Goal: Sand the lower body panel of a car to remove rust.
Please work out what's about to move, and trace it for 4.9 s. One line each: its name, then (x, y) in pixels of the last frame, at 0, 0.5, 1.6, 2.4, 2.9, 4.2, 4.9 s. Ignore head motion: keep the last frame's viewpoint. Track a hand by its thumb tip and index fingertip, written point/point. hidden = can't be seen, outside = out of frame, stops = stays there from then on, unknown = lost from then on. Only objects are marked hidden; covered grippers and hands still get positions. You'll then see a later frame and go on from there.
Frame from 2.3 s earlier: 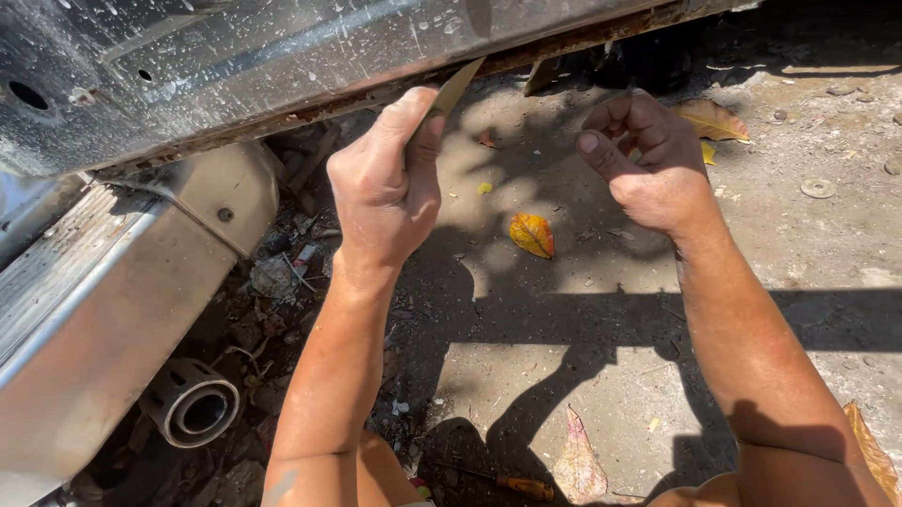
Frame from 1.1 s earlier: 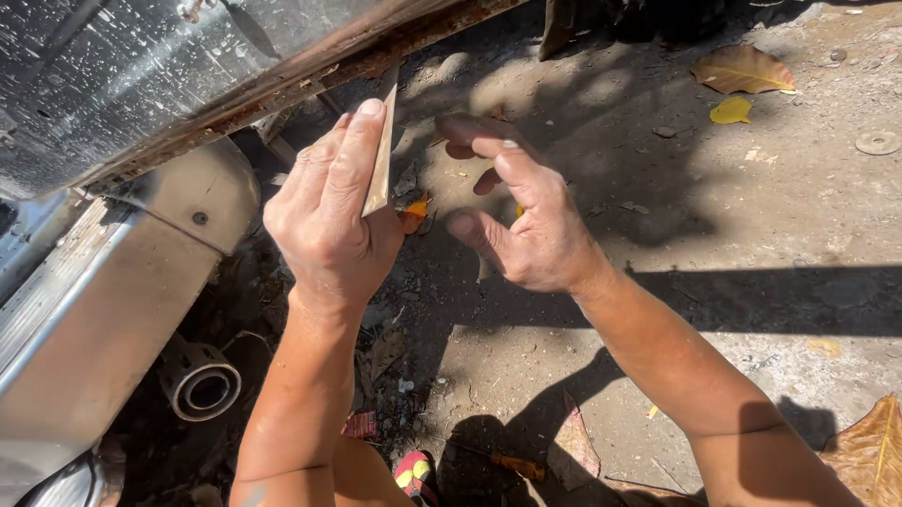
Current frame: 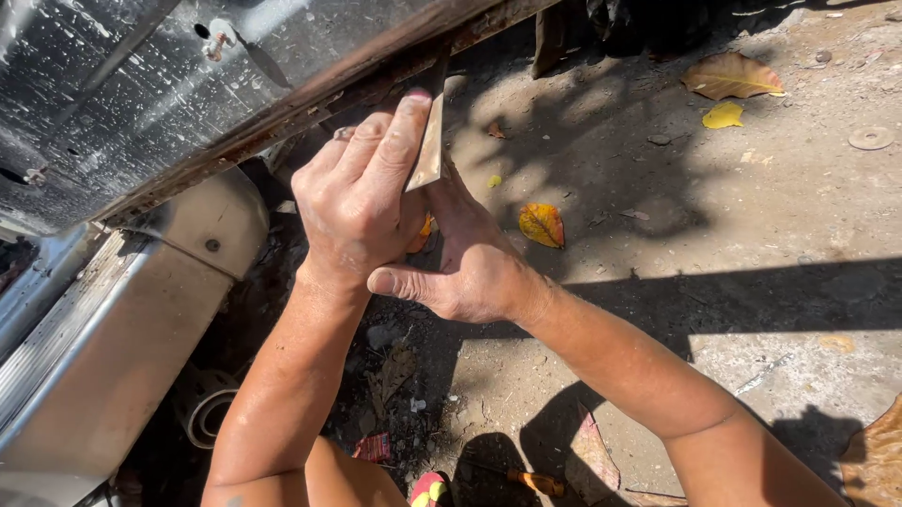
greenish sandpaper sheet: (430, 141) (474, 86) (481, 98) (530, 55) (511, 42) (593, 62) (622, 49)
left hand: (431, 133)/(424, 85) (456, 102)/(469, 42) (477, 110)/(451, 49) (513, 66)/outside (506, 67)/outside (552, 47)/outside (571, 45)/outside
right hand: (376, 277)/(395, 174) (387, 239)/(414, 129) (378, 244)/(444, 78) (412, 201)/(455, 73) (409, 189)/(452, 80) (464, 188)/(486, 57) (486, 188)/(493, 93)

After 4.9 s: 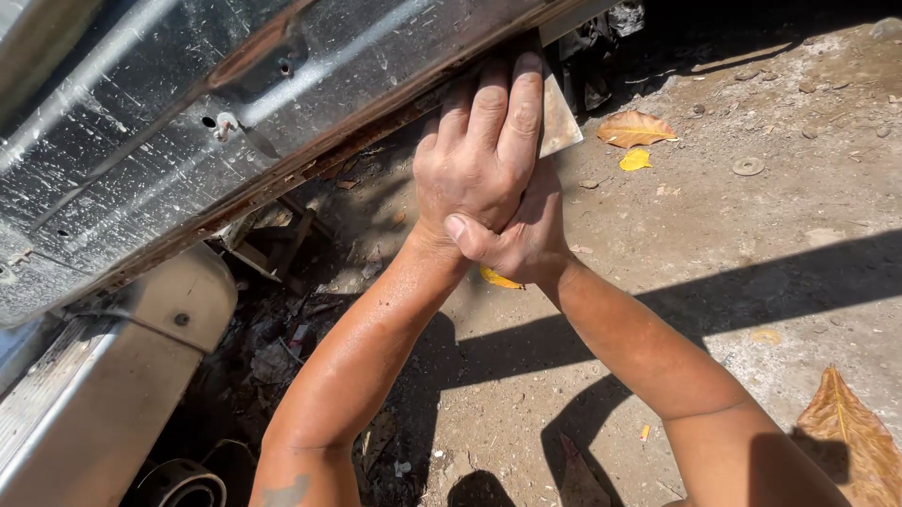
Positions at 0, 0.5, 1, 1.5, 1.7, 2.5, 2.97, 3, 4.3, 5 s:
greenish sandpaper sheet: (557, 118) (523, 146) (578, 112) (532, 131) (588, 106) (428, 169) (483, 145) (494, 142) (481, 157) (486, 143)
left hand: (518, 116)/(523, 66) (509, 144)/(510, 86) (536, 112)/(542, 55) (510, 122)/(513, 71) (550, 109)/(555, 55) (411, 161)/(402, 167) (465, 141)/(462, 131) (473, 137)/(469, 123) (448, 138)/(449, 127) (455, 134)/(452, 126)
right hand: (460, 234)/(458, 156) (448, 259)/(453, 193) (483, 231)/(486, 142) (464, 241)/(455, 166) (480, 216)/(497, 127) (444, 170)/(449, 159) (503, 143)/(503, 136) (512, 140)/(510, 131) (500, 138)/(494, 133) (503, 141)/(499, 133)

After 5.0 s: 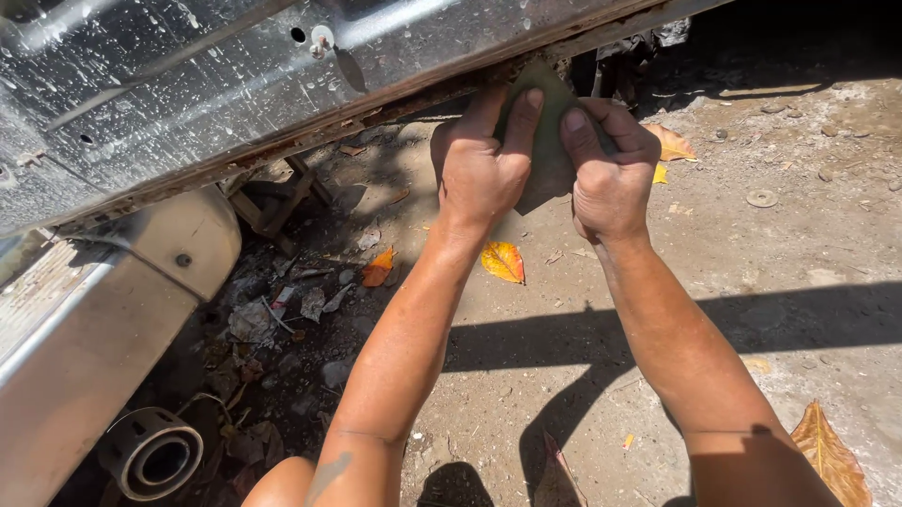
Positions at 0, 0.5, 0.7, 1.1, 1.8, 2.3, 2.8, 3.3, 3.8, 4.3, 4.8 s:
greenish sandpaper sheet: (550, 127) (550, 130) (558, 126) (546, 125) (555, 120) (586, 123) (515, 265) (515, 279) (519, 273) (525, 276) (528, 277)
left hand: (525, 110)/(521, 100) (526, 107)/(522, 87) (536, 102)/(536, 95) (531, 99)/(529, 74) (539, 95)/(535, 77) (564, 85)/(555, 85) (493, 241)/(489, 248) (495, 258)/(490, 269) (494, 253)/(492, 269) (501, 254)/(502, 258) (506, 253)/(500, 272)
right hand: (563, 128)/(561, 119) (567, 128)/(563, 119) (575, 120)/(573, 112) (572, 119)/(569, 111) (577, 119)/(571, 113) (608, 114)/(607, 108) (553, 69)/(636, 39) (578, 42)/(625, 44) outside (588, 27)/(633, 24) (613, 34)/(626, 28)

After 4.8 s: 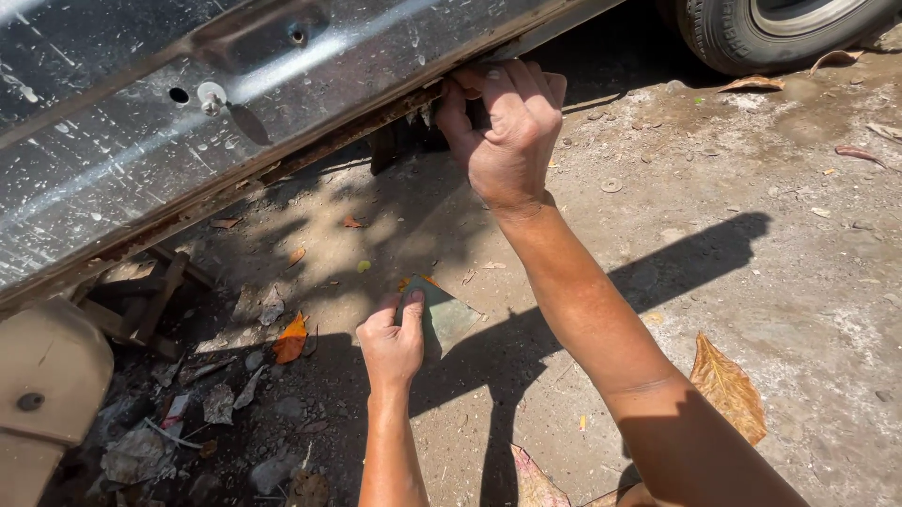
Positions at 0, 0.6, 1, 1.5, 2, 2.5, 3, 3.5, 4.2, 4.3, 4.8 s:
greenish sandpaper sheet: (440, 315) (436, 313) (409, 310) (414, 227) (430, 199) (430, 166) (435, 185) (437, 161) (447, 159) (426, 171) (443, 168)
left hand: (412, 299)/(412, 319) (409, 296)/(410, 297) (382, 288)/(388, 302) (389, 252)/(378, 238) (434, 202)/(434, 179) (440, 179)/(441, 153) (432, 196)/(435, 202) (434, 172)/(432, 164) (443, 170)/(445, 159) (430, 184)/(433, 177) (435, 179)/(438, 166)
right hand: (448, 88)/(456, 81) (463, 89)/(483, 97) (475, 236)/(498, 240) (433, 228)/(428, 225) (462, 260)/(484, 171) (453, 279)/(497, 165) (456, 205)/(469, 153) (462, 182)/(466, 149) (463, 182)/(464, 144) (452, 192)/(453, 153) (456, 192)/(459, 149)

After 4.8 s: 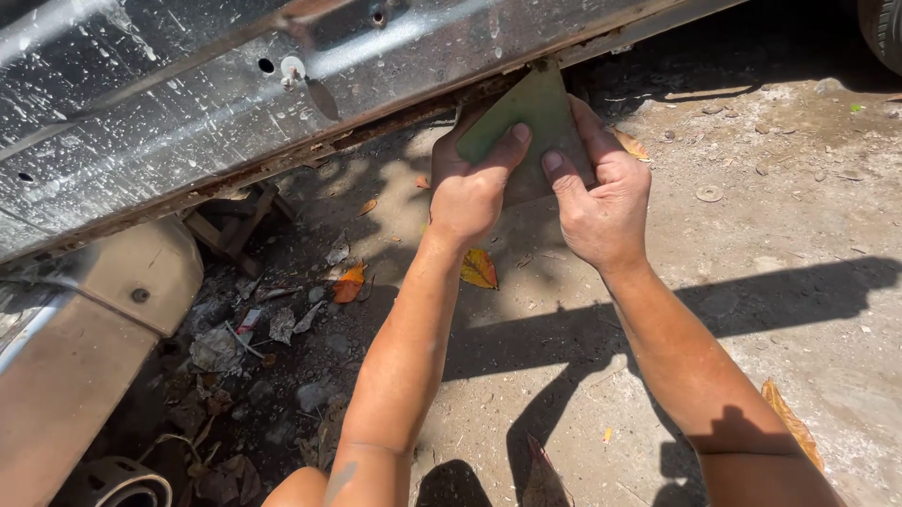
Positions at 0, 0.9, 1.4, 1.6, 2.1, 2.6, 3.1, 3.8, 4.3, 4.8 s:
greenish sandpaper sheet: (527, 130) (490, 140) (482, 132) (467, 140) (484, 131) (469, 139) (472, 119) (497, 110) (513, 193) (432, 277)
left hand: (516, 141)/(523, 126) (486, 147)/(490, 139) (476, 148)/(477, 144) (479, 136)/(475, 127) (474, 136)/(485, 146) (463, 134)/(473, 140) (458, 130)/(466, 138) (484, 126)/(493, 131) (490, 224)/(489, 210) (419, 302)/(414, 303)
right hand: (535, 160)/(551, 111) (508, 170)/(521, 120) (510, 163)/(520, 110) (506, 161)/(518, 105) (519, 161)/(527, 97) (513, 163)/(516, 167) (500, 158)/(511, 92) (523, 150)/(535, 78) (561, 128)/(571, 106) (488, 105)/(489, 99)

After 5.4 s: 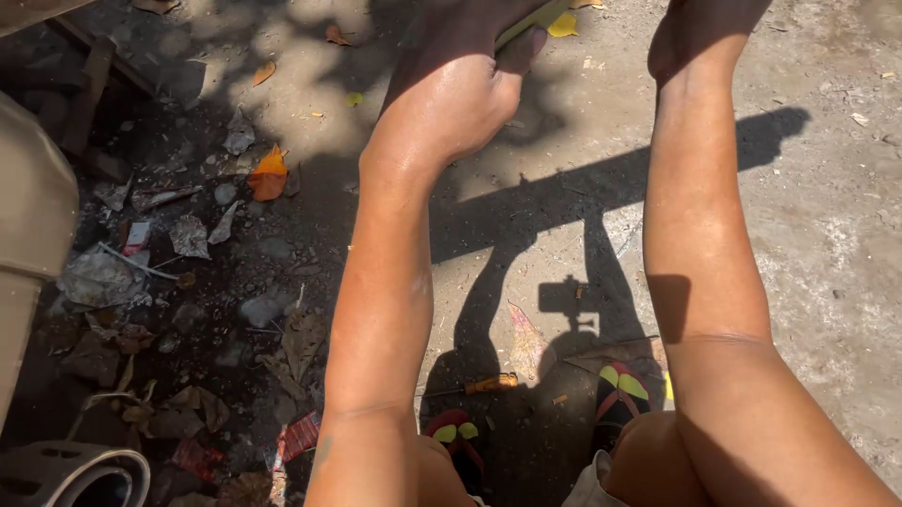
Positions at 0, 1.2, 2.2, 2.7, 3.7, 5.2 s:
greenish sandpaper sheet: (533, 20) (442, 46) (813, 36) outside outside outside
left hand: (524, 56)/(533, 22) (463, 57)/(461, 0) (778, 42)/outside outside outside outside

